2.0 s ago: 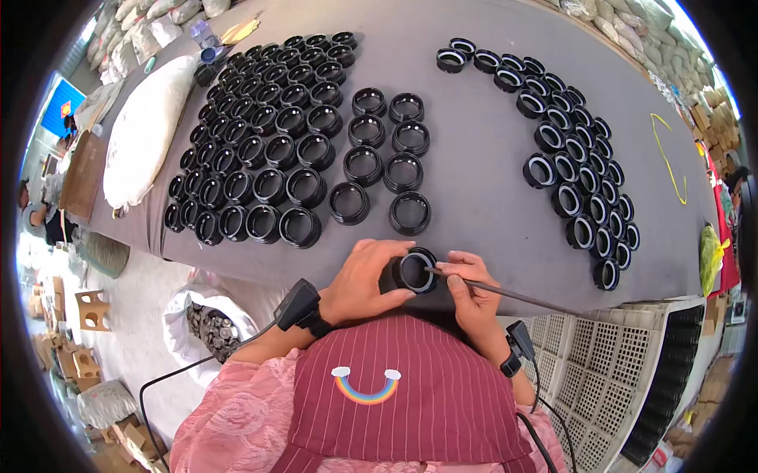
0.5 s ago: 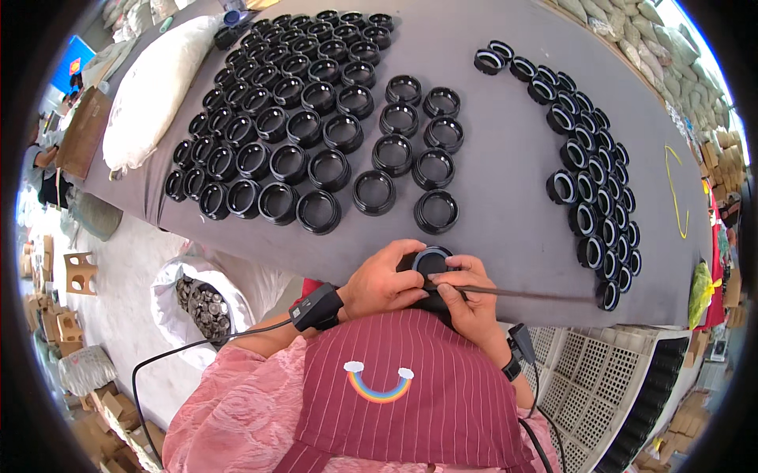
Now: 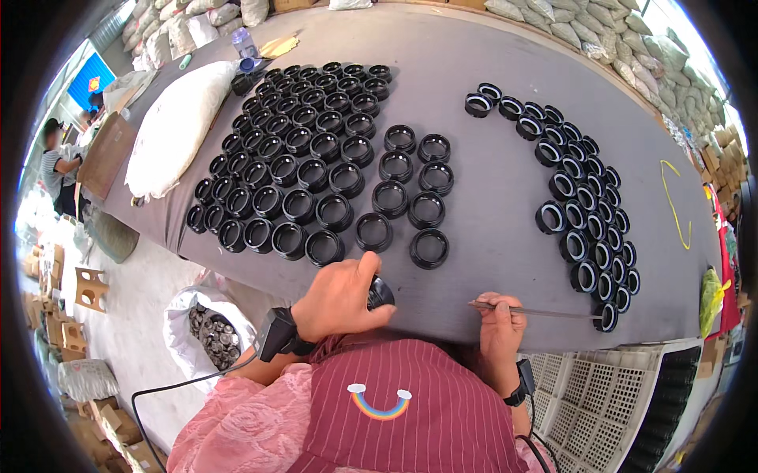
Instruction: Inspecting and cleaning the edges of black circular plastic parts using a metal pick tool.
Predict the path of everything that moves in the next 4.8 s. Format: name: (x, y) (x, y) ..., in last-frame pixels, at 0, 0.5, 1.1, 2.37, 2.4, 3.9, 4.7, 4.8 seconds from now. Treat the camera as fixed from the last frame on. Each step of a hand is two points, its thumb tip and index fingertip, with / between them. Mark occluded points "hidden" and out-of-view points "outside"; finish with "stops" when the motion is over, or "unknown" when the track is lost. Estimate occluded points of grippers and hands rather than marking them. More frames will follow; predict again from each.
long metal pick tool: (539, 312) (560, 323) (565, 243) hidden hidden hidden (544, 323) (540, 325)
black plastic ring: (377, 293) (382, 276) (398, 243) (387, 261) stops
black plastic ring: (551, 218) (551, 218) (516, 242) (474, 292) (475, 291) (479, 296) (463, 300) (463, 299)
left hand: (387, 311)/(374, 271) (391, 279)/(366, 247) (411, 285)/(420, 248) (461, 313)/(463, 300) (462, 312)/(465, 299) (463, 312)/(462, 304) (446, 325)/(450, 313) (446, 324)/(449, 313)
right hand: (500, 304)/(490, 304) (518, 291)/(514, 285) (522, 244)/(524, 247) (501, 303)/(493, 301) (501, 301)/(493, 299) (507, 312)/(501, 308) (486, 316)/(484, 317) (476, 316)/(477, 315)

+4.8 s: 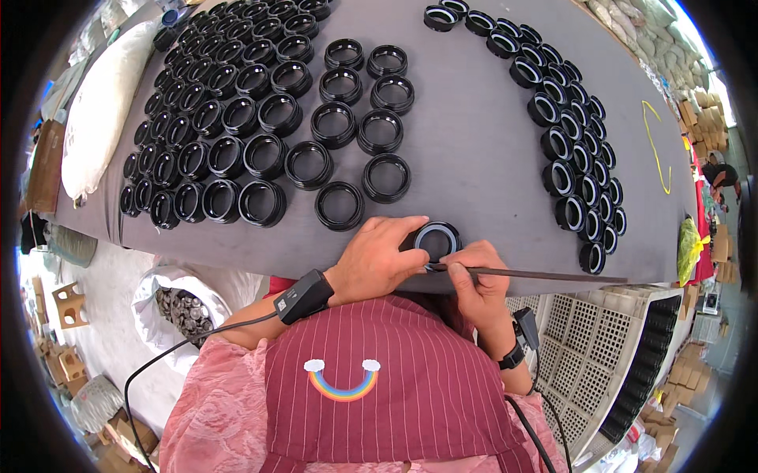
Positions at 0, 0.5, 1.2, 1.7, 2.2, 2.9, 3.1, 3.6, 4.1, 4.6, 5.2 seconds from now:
long metal pick tool: (529, 274) (531, 282) (516, 280) (516, 268) (510, 310) (515, 260) (524, 266) (520, 259) (509, 254) stops
black plastic ring: (436, 244) (437, 247) (436, 244) (437, 245) (436, 246) (423, 259) (413, 262) (377, 171) (375, 226) stops
black plastic ring: (439, 18) (439, 18) (439, 18) (439, 18) (439, 18) (439, 18) (439, 18) (439, 18) (439, 18) (437, 26) (453, 109)
black plastic ring: (480, 22) (480, 22) (480, 22) (480, 22) (480, 22) (480, 22) (480, 22) (480, 22) (480, 22) (469, 31) (484, 127)
black plastic ring: (455, 7) (455, 7) (455, 7) (455, 7) (455, 7) (455, 7) (455, 7) (455, 7) (455, 7) (447, 10) (478, 90)
left hand: (417, 273)/(420, 260) (418, 273)/(421, 261) (420, 271)/(421, 240) (417, 268)/(425, 219) (417, 268)/(426, 217) (424, 281)/(422, 226) (407, 277)/(420, 239) (400, 240)/(402, 199) (445, 145)/(451, 100) (460, 22)/(457, 7) (471, 115)/(491, 100)
right hand: (452, 263)/(454, 262) (455, 261)/(461, 263) (439, 256)/(438, 253) (441, 252)/(437, 248) (454, 242)/(455, 243) (467, 240)/(457, 236) (480, 244)/(473, 240) (467, 245)/(459, 244) (471, 251)/(466, 248) (478, 259)/(462, 257) (479, 251)/(468, 251)

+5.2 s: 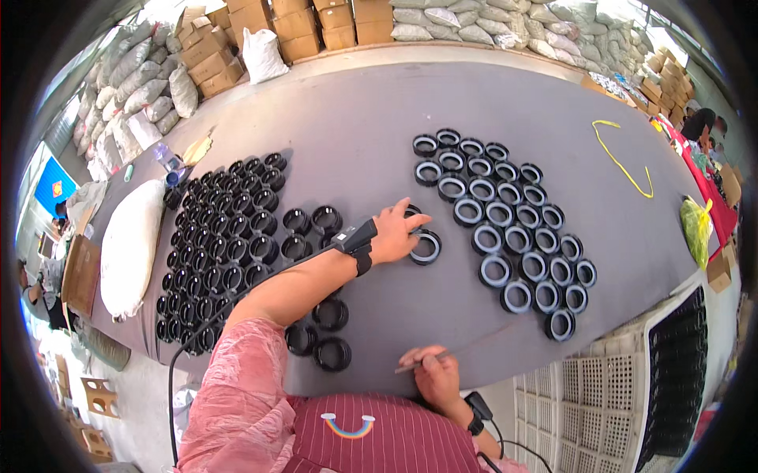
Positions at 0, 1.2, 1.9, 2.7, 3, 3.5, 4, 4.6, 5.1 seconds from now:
long metal pick tool: (456, 349) (501, 402) (476, 424) (494, 357) (500, 356) (514, 337) (512, 350) (424, 359) (510, 337)
black plastic ring: (393, 240) (417, 368) (419, 372) (431, 360) (434, 360) (432, 358) (417, 361) (413, 342) (376, 298)
black plastic ring: (424, 246) (444, 323) stops
black plastic ring: (410, 216) (432, 286) stops
left hand: (412, 239)/(426, 219) (404, 390)/(405, 376) (407, 388)/(408, 378) (426, 382)/(424, 367) (431, 383)/(426, 358) (431, 378)/(421, 360) (404, 368)/(410, 357) (390, 354)/(382, 333) (418, 372)/(408, 343)
right hand: (426, 357)/(417, 358) (426, 385)/(425, 382) (436, 378)/(436, 376) (433, 361)/(432, 358) (436, 361)/(434, 356) (472, 346)/(468, 339) (460, 363)/(444, 364) (414, 363)/(421, 353) (488, 314)/(485, 298)

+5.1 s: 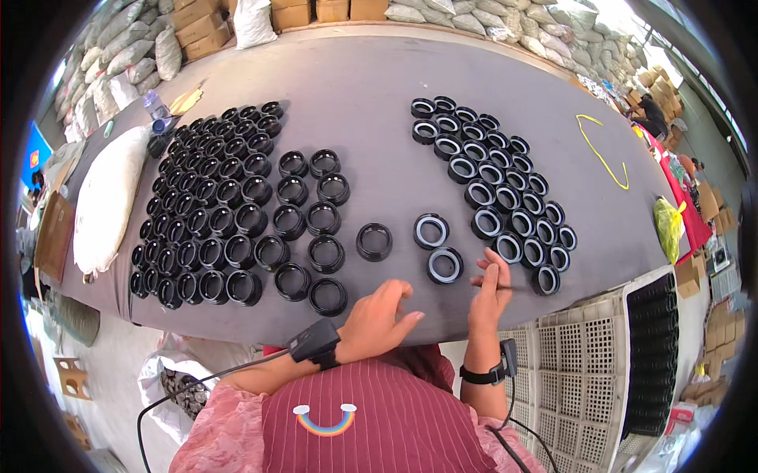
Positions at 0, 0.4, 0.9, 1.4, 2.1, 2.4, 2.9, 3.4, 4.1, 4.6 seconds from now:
long metal pick tool: (501, 287) (485, 258) (485, 323) (484, 328) (494, 333) (475, 356) (485, 298) (508, 286) (500, 306) (496, 322)
black plastic ring: (374, 241) (374, 241) (374, 241) (374, 241) (374, 241) (374, 241) (374, 241) (372, 231) (370, 209) (370, 209)
black plastic ring: (444, 265) (409, 293) (409, 306) (410, 307) (411, 306) (411, 305) (407, 305) (367, 262) (361, 242) (361, 242)
black plastic ring: (431, 231) (431, 231) (431, 231) (431, 231) (431, 231) (431, 231) (431, 231) (431, 231) (422, 303) (421, 303)
left hand: (416, 317)/(407, 287) (407, 317)/(401, 280) (396, 331)/(397, 310) (402, 334)/(401, 313) (404, 333)/(400, 318) (404, 333)/(401, 317) (405, 327)/(402, 283) (391, 290)/(397, 261) (412, 327)/(414, 291) (410, 328)/(410, 314)
right hand: (481, 264)/(477, 250) (453, 285)/(439, 281) (437, 303)/(429, 304) (429, 307)/(425, 300) (432, 320)/(434, 319) (423, 308)/(423, 304) (427, 305)/(421, 311) (462, 255)/(457, 251) (442, 303)/(438, 304) (442, 311)/(436, 311)

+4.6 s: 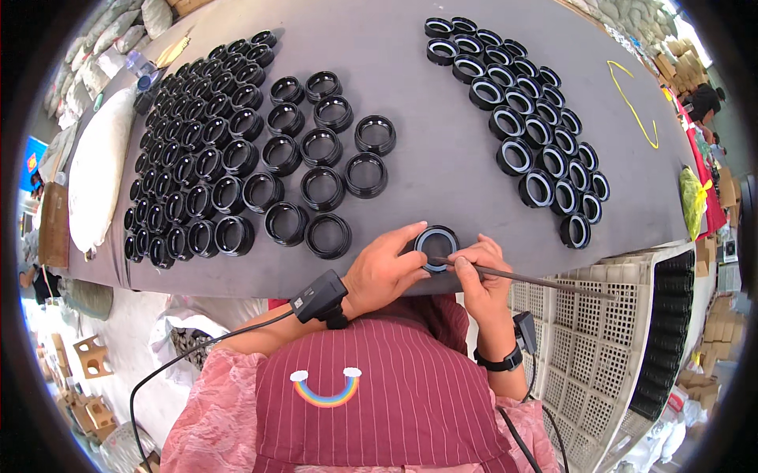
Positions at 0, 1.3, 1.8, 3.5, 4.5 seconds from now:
long metal pick tool: (521, 278) (519, 249) (511, 275) (521, 262) (521, 271)
black plastic ring: (375, 135) (375, 135) (375, 135) (375, 135) (370, 69)
black plastic ring: (436, 248) (432, 250) (422, 248) (400, 245) hidden
left hand: (422, 276)/(423, 260) (427, 275)/(422, 236) (404, 274)/(406, 240) (405, 262)/(401, 221) (414, 109)/(409, 72)
right hand: (461, 259)/(454, 259) (460, 252)/(452, 257) (446, 253)/(438, 253) (485, 251)/(476, 251) (455, 263)/(448, 267)

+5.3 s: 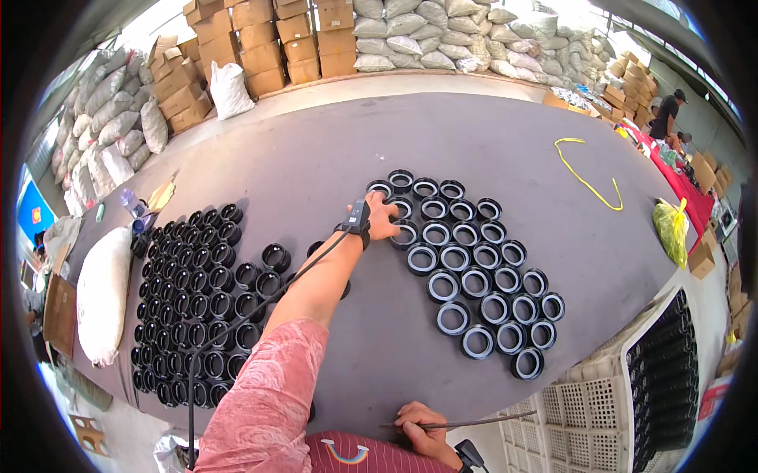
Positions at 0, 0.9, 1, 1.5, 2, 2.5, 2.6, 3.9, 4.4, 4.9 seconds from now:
long metal pick tool: (468, 422) (463, 421) (461, 421) (473, 409) (469, 403) (462, 411) (454, 415) (435, 437) (449, 409) (457, 411)
black plastic ring: (377, 219) hidden hidden hidden (368, 375) (370, 391) (369, 406) (370, 410) (350, 384) (328, 335)
black plastic ring: (379, 190) (375, 220) (373, 227) (388, 293) (386, 330) (384, 339) stops
black plastic ring: (399, 209) (394, 240) (394, 247) (419, 314) (422, 337) stops
black plastic ring: (404, 234) (385, 270) (383, 279) (405, 348) (411, 373) stops
left hand: (395, 231)/(395, 213) (383, 263)/(384, 241) (383, 273)/(384, 250) (404, 339)/(406, 317) (378, 359)/(391, 341) (372, 413)/(369, 380) (369, 428)/(367, 394) (363, 432)/(355, 420) (350, 398)/(340, 369) (390, 354)/(396, 312)
right hand: (405, 425)/(398, 425) (404, 419)/(400, 421) (403, 417)/(400, 420) (411, 403)/(404, 404) (433, 394)/(425, 393) (423, 402)/(417, 398) (416, 407)/(409, 405) (370, 426)/(367, 424) (419, 404)/(410, 404) (422, 406)/(414, 409)

